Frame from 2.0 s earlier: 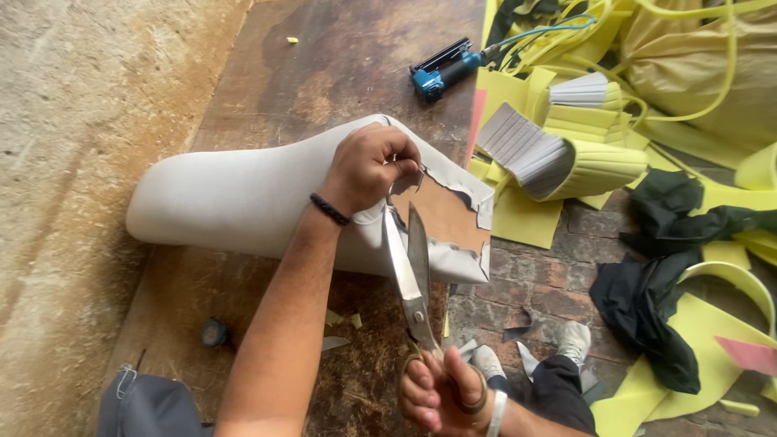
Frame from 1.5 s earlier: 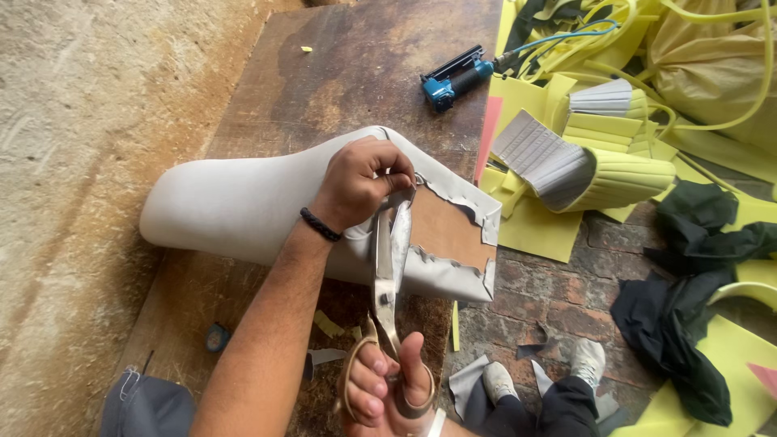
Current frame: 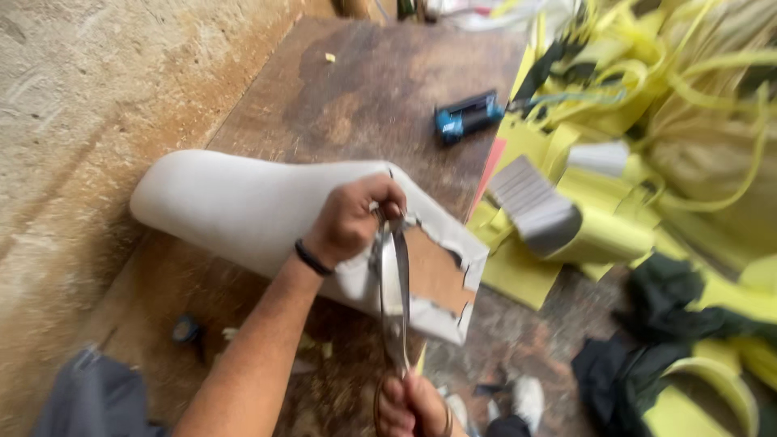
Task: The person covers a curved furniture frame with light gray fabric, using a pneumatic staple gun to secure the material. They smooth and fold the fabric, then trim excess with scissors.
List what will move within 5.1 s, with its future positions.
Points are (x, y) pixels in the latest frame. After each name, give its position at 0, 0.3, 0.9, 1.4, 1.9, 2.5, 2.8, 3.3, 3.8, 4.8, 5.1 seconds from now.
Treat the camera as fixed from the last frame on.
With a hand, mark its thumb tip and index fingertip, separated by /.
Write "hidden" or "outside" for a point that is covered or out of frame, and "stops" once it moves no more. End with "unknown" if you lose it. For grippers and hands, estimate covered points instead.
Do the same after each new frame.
large metal scissors: (396, 330) (473, 322) (498, 166) (477, 128) (461, 143) (436, 93) outside outside (421, 73) (412, 106) (412, 106)
blue pneumatic staple gun: (467, 118) (467, 118) (467, 118) (467, 118) (467, 118) (467, 118) (467, 118) (467, 118) (467, 118) (436, 136) (472, 99)
light gray fabric scrap: (388, 249) (399, 224) (393, 222) (382, 218) (382, 219) (386, 219) (390, 217) (399, 218) hidden hidden hidden
left hand: (383, 205)/(400, 209) (434, 288)/(432, 284) (403, 223)/(400, 231) (395, 221)/(406, 227) (395, 222)/(405, 229) (401, 225)/(407, 226) (403, 222)/(411, 221) (412, 229)/(425, 227) (426, 344)/(412, 376) (373, 204)/(310, 202) (389, 184)/(319, 163)
right hand: (416, 381)/(405, 404) (505, 380)/(505, 387) (531, 253)/(536, 251) (510, 230)/(511, 230) (516, 230)/(517, 226) (489, 191)/(487, 195) (464, 157)/(468, 155) (454, 148)/(454, 141) (421, 167)/(430, 165) (440, 163)/(426, 138) (491, 143)/(487, 144)

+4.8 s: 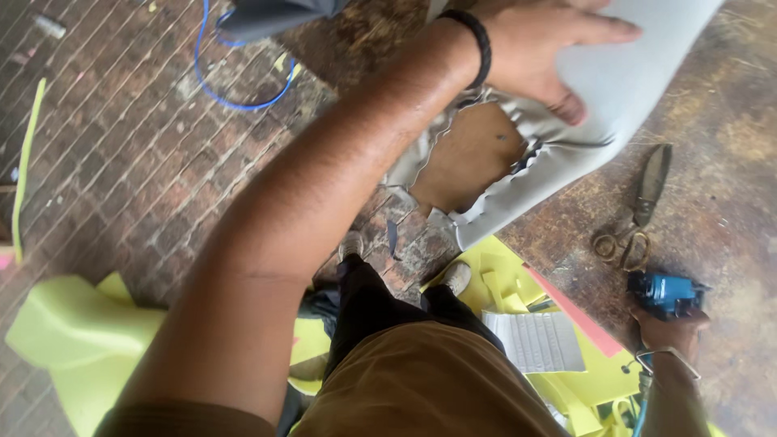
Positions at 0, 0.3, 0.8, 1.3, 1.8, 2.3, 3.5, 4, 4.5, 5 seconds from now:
blue pneumatic staple gun: (668, 297) (691, 356) hidden hidden hidden hidden (378, 242) (255, 238) outside hidden
strip of staples: outside outside outside outside outside outside (560, 4) hidden hidden hidden
left hand: (583, 127)/(643, 25) (599, 155)/(718, 48) (621, 175)/(727, 77) (626, 180)/(732, 78) (635, 176)/(734, 79) (474, 213)/(558, 139) (559, 33)/(565, 27) outside (329, 204)/(339, 231) (360, 226)/(394, 266)
right hand: (631, 299)/(692, 305) (607, 363)/(609, 358) (503, 249)/(508, 248) (497, 247)/(518, 242) (491, 253)/(522, 246) (526, 293)/(573, 217) (381, 341)/(408, 332) (264, 275)/(305, 296) (271, 258)/(328, 266) (244, 369)/(297, 384)

